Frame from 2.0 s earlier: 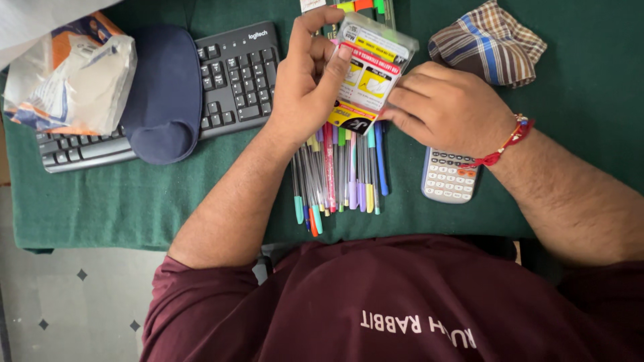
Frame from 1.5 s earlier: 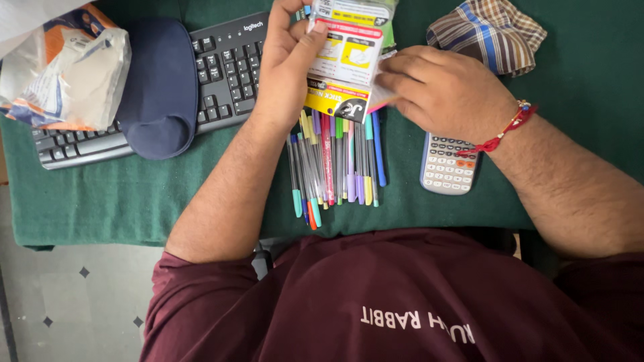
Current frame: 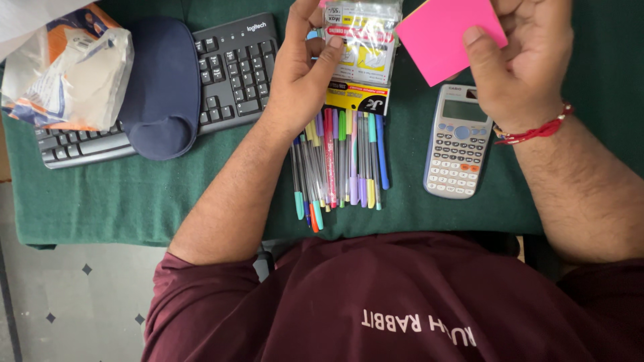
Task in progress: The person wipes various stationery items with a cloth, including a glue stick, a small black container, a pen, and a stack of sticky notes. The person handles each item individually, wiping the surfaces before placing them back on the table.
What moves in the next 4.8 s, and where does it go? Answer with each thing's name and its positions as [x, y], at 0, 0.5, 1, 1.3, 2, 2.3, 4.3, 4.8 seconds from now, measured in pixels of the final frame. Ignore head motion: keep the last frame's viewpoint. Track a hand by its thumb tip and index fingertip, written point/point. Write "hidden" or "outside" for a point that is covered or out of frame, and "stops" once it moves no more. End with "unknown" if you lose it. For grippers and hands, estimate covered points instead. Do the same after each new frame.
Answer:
clear and yellow sticky notes wrapper: [357, 58] [367, 99] [361, 103] [372, 105] [380, 125] [396, 130] [372, 130] [369, 131]
pink sticky notes pad: [451, 35] [435, 80] [431, 138] [432, 136] [431, 140] [458, 76] [509, 35] [509, 35]
blue glue stick: hidden hidden hidden hidden hidden hidden outside [515, 2]
left hand: [340, 44]/outside [356, 59]/[347, 38] [338, 59]/[346, 65] [346, 65]/[371, 67] [396, 110]/[394, 87] [386, 122]/[384, 113] [372, 106]/[370, 91] [371, 106]/[373, 93]
right hand: [474, 35]/[490, 6] [448, 66]/[443, 40] [421, 116]/[402, 72] [414, 110]/[404, 71] [413, 108]/[408, 100] [462, 38]/[463, 39] outside outside

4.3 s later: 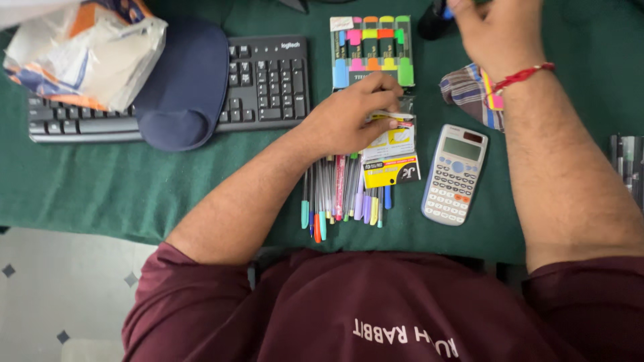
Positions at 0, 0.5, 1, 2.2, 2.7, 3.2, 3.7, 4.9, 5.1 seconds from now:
blue glue stick: [448, 10] [516, 61] [457, 117] [435, 108] [424, 112] [422, 106] [421, 101] [420, 113] [419, 106]
yellow glue stick cap: hidden [514, 36] [421, 115] [379, 121] [374, 120] stops
left hand: [390, 126]/[392, 113] [389, 126]/[393, 115] [397, 136]/[412, 103] [421, 129]/[418, 99] [409, 114]/[410, 92] [406, 112]/[408, 88] [410, 108]/[408, 88] [407, 115]/[410, 95] [406, 111]/[405, 92]
right hand: [464, 5]/[467, 4] [533, 44]/[518, 39] [436, 134]/[439, 110] [428, 126]/[444, 92] [460, 108]/[432, 120] [463, 96]/[432, 116] [451, 113]/[436, 108] [453, 116]/[426, 122] [448, 120]/[430, 116]

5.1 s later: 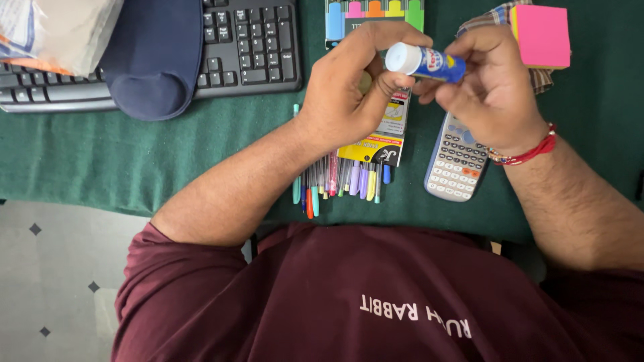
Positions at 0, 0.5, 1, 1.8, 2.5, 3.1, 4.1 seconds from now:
clear and yellow sticky notes wrapper: [382, 123] [382, 123] [382, 123] [380, 123] [384, 138] [379, 143] [322, 183]
blue glue stick: [426, 62] [429, 73] [438, 75] [472, 68] [454, 98] [435, 123] [478, 92]
yellow glue stick cap: [364, 82] [367, 89] [373, 90] [366, 97] [362, 102] [358, 104] hidden
left hand: [408, 71]/[408, 44] [411, 77]/[412, 53] [426, 89]/[423, 47] [390, 116]/[402, 82] [382, 123]/[391, 109] [377, 124]/[387, 112] [370, 169]/[344, 143]
right hand: [462, 81]/[438, 73] [487, 61]/[437, 78] [468, 92]/[435, 69] [489, 78]/[485, 73] [456, 116]/[449, 101] [433, 147]/[428, 124] [479, 104]/[481, 91]

